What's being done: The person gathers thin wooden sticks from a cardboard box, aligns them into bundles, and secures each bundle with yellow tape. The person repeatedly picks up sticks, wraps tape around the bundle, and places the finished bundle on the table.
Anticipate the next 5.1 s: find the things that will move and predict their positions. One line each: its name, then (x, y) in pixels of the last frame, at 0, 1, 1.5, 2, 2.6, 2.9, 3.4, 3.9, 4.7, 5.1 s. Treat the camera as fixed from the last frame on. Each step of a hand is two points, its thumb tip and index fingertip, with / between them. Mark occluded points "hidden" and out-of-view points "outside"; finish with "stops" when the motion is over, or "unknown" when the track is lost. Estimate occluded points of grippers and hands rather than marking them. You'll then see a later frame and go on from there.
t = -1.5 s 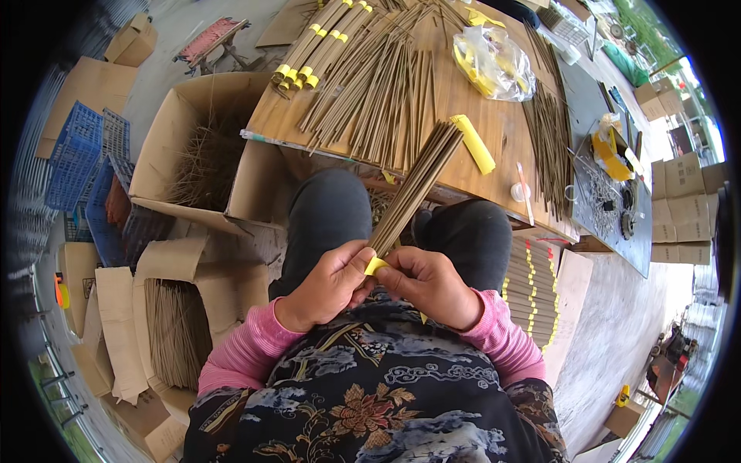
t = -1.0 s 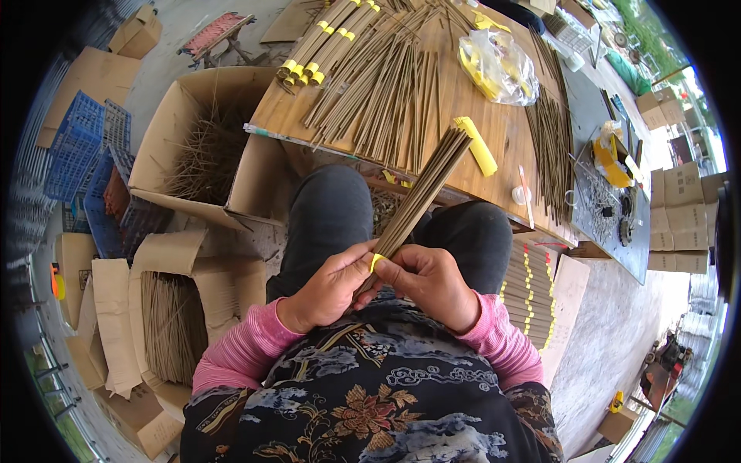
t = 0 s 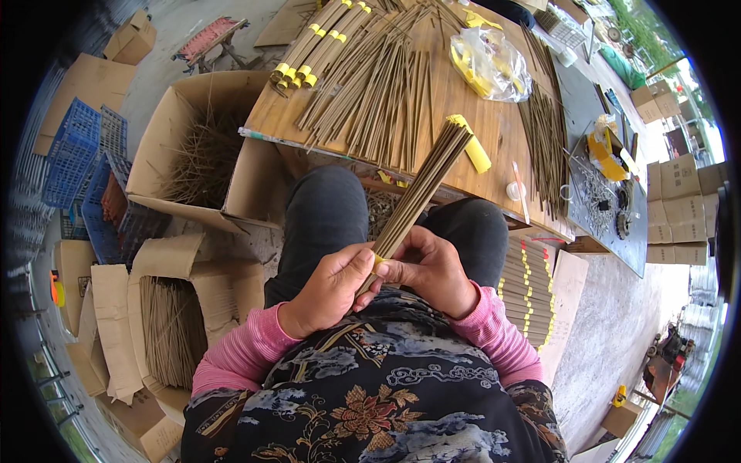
bundle of thin brown sticks: (410, 211) (445, 237) (456, 257) (452, 251) (444, 238) (446, 238) (447, 227) (472, 165) (473, 149) (465, 150)
yellow paper strip: (379, 259) (369, 254) (375, 275) (371, 272) (368, 272) (378, 284) (392, 278) (407, 209) (419, 185) (410, 198)
left hand: (365, 251)/(390, 251) (387, 282)/(403, 244) (389, 292)/(375, 225) (390, 282)/(413, 268) (391, 278)/(405, 273) (390, 285)/(403, 259) (398, 280)/(401, 237) (404, 212)/(418, 168) (409, 199)/(426, 152) (401, 219)/(427, 166)
right hand: (382, 265)/(386, 254) (398, 294)/(388, 279) (400, 314)/(391, 289) (403, 312)/(386, 278) (401, 270)/(405, 260) (401, 273)/(407, 261) (405, 256)/(403, 250) (424, 195)/(419, 182) (418, 205)/(421, 167) (415, 216)/(418, 178)

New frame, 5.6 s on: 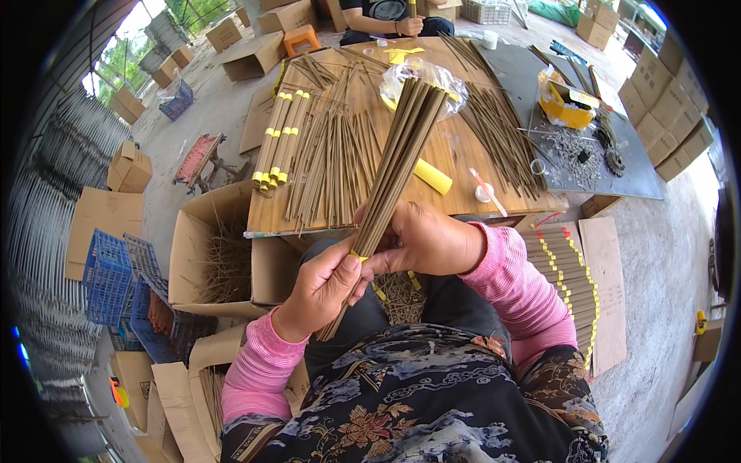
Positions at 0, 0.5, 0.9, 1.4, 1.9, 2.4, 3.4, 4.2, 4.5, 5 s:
bundle of thin brown sticks: (381, 204) (374, 207) (355, 176) (377, 170) (351, 160) (354, 176) (351, 176) (340, 174) (338, 178) (346, 176)
yellow paper strip: (359, 257) (363, 247) (360, 219) (381, 213) (364, 204) (358, 216) (355, 220) (351, 216) (345, 216) (352, 216)
pink and white glue spatula: (487, 192) (487, 192) (485, 184) (481, 183) (407, 206) (375, 225) (376, 240) (387, 239) (371, 224) (370, 229)
left hand: (353, 261)/(373, 238) (354, 245)/(374, 248) (341, 208)/(364, 206) (361, 208)/(377, 194) (342, 199)/(371, 188) (338, 208)/(372, 202) (336, 213)/(370, 208) (327, 208)/(363, 203) (326, 209)/(363, 203) (337, 218)/(349, 198)
right hand: (369, 271)/(368, 230) (373, 263)/(394, 224) (490, 191)/(498, 189) (486, 192)/(492, 193) (424, 228)/(427, 230) (396, 252)/(401, 239) (402, 250)/(398, 254) (414, 255)/(404, 248) (400, 247)/(397, 231) (400, 249)/(398, 234)

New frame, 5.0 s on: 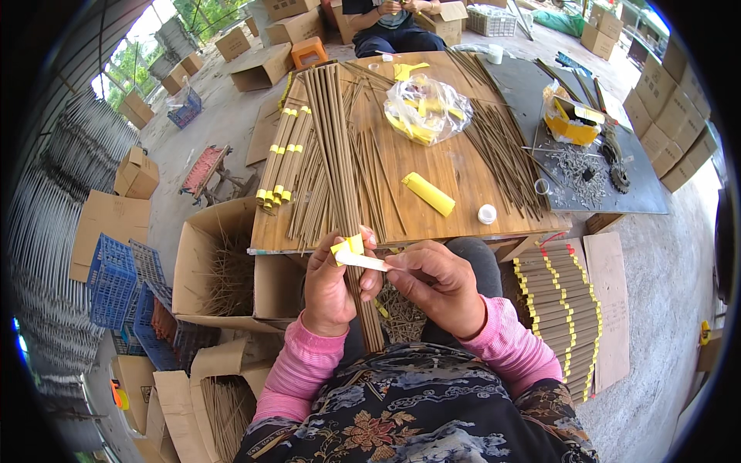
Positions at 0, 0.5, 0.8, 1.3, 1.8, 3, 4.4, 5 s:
bundle of thin brown sticks: (344, 205) (342, 199) (346, 204) (343, 207) (342, 207) (408, 217) (395, 232) (390, 232)
yellow paper strip: (350, 244) (352, 248) (355, 252) (349, 247) (346, 242) (403, 274) (390, 279) (385, 278)
pink and white glue spatula: (365, 262) (371, 262) (367, 271) (371, 269) (446, 211) (491, 215) stops
left hand: (334, 246)/(346, 227) (336, 247)/(363, 233) (334, 251)/(351, 232) (325, 239)/(362, 241) (327, 234)/(361, 236) (394, 274)/(407, 250) (370, 265)/(411, 256) (364, 264)/(411, 254)
right hand: (396, 277)/(394, 263) (399, 278)/(397, 271) (395, 275)/(391, 280) (398, 273)/(397, 279) (463, 231)/(456, 229) (397, 291)/(384, 256) (395, 283)/(381, 259) (393, 274)/(378, 258)

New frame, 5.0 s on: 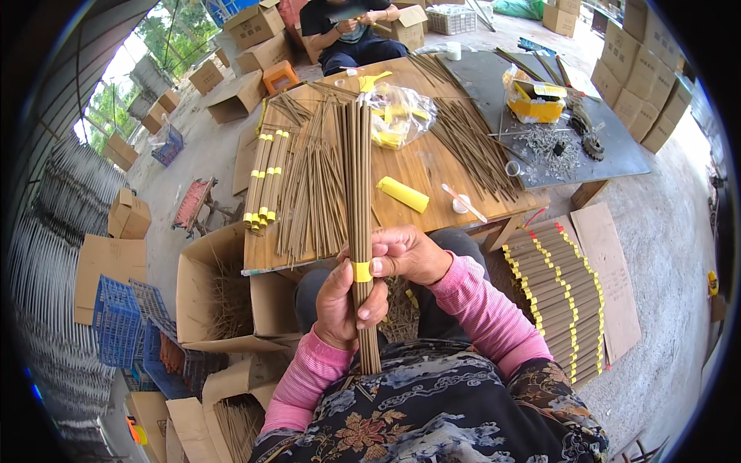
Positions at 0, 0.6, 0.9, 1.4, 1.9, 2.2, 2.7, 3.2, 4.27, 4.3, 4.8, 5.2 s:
bundle of thin brown sticks: (360, 229) (315, 222) (309, 259) (331, 273) (329, 274) (338, 287) (334, 281) (344, 273) hidden hidden (348, 363) (347, 345)
yellow paper strip: (361, 272) (331, 242) (337, 274) hidden hidden hidden hidden hidden hidden hidden (332, 386) (325, 378)
left hand: (340, 261)/(382, 247) (319, 243)/(325, 216) (261, 221)/(263, 187) (261, 210)/(271, 189) (256, 203)/(266, 190) (260, 215)/(275, 198) (282, 214)/(292, 197) (216, 235)/(262, 185) (379, 295)/(368, 263) (381, 299)/(373, 272) (367, 302)/(384, 308) (359, 302)/(376, 309)
right hand: (368, 267)/(354, 255) (349, 282)/(339, 249) (358, 301)/(352, 269) (328, 301)/(342, 297) (329, 300)/(342, 294) (333, 309)/(345, 301) (328, 310)/(324, 264) (329, 293)/(333, 283) (355, 291)/(369, 275) (359, 289)/(371, 276) (364, 288)/(370, 288) (368, 309)/(362, 297)

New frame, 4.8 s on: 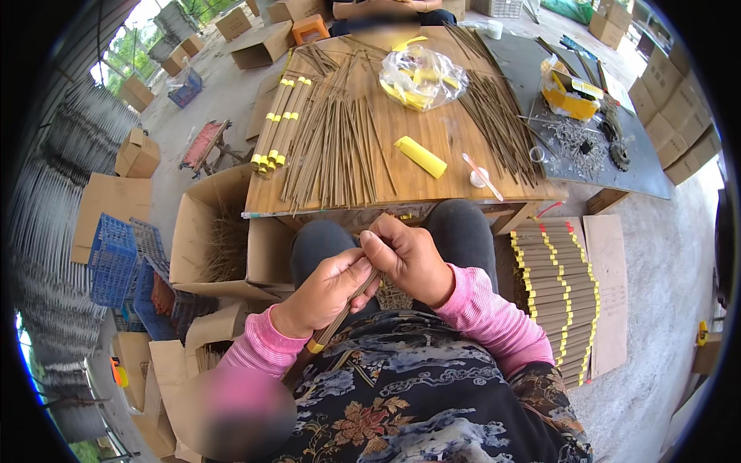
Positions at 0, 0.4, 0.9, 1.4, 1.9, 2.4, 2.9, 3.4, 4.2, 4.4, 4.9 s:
bundle of thin brown sticks: (336, 322) (338, 303) (316, 278) (314, 273) (312, 276) (312, 276) (312, 280) (312, 280) (331, 242) (335, 242) (339, 242)
yellow paper strip: (315, 345) (309, 334) (296, 309) (294, 302) (292, 308) (292, 306) (293, 309) (295, 313) hidden hidden hidden
yellow paper strip: hidden hidden hidden hidden hidden hidden (412, 188) (362, 230) (341, 245) stops
stack of yellow paper strips: hidden hidden (412, 152) (423, 157) (421, 155) (416, 175) (416, 185) stops
left hand: (366, 259)/(383, 268) (359, 258)/(375, 268) (332, 230)/(348, 243) (328, 227)/(343, 238) (326, 230)/(343, 241) (326, 229)/(343, 241) (329, 231)/(345, 242) (320, 227)/(338, 219) (330, 244)/(352, 244) (333, 249)/(355, 245) (333, 255)/(351, 238)
right hand: (366, 243)/(373, 244) (366, 266)/(362, 253) (405, 172)/(413, 163) (425, 171)/(432, 172) (423, 173)/(430, 165) (421, 198)/(426, 179) (426, 194)/(428, 189) (376, 234)/(380, 233) (348, 251)/(355, 258) stops

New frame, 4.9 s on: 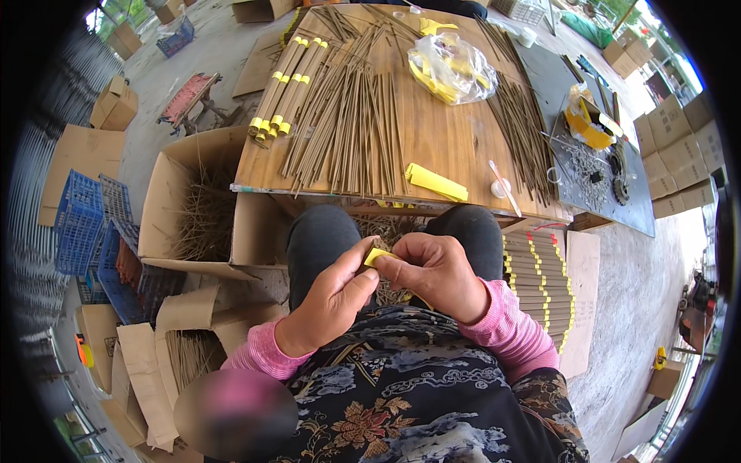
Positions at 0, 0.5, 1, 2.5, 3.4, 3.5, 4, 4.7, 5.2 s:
bundle of thin brown sticks: (373, 248) (378, 253) (387, 252) (372, 324) (408, 269) (409, 269) (407, 263) (398, 315) (389, 330)
yellow paper strip: (377, 257) (383, 260) (369, 232) (399, 251) (405, 273) (406, 273) (391, 249) (402, 285) (419, 320)
left hand: (370, 265)/(383, 242) (370, 259)/(391, 251) (383, 268)/(387, 243) (405, 276)/(396, 234) (401, 274)/(382, 233) unknown
right hand: (381, 262)/(389, 271) (385, 270)/(396, 278) (395, 271)/(399, 271) (412, 290)/(413, 245) (410, 290)/(424, 289) (410, 290)/(424, 289) (411, 282)/(417, 275) (428, 307)/(419, 293) (432, 316)/(425, 311)

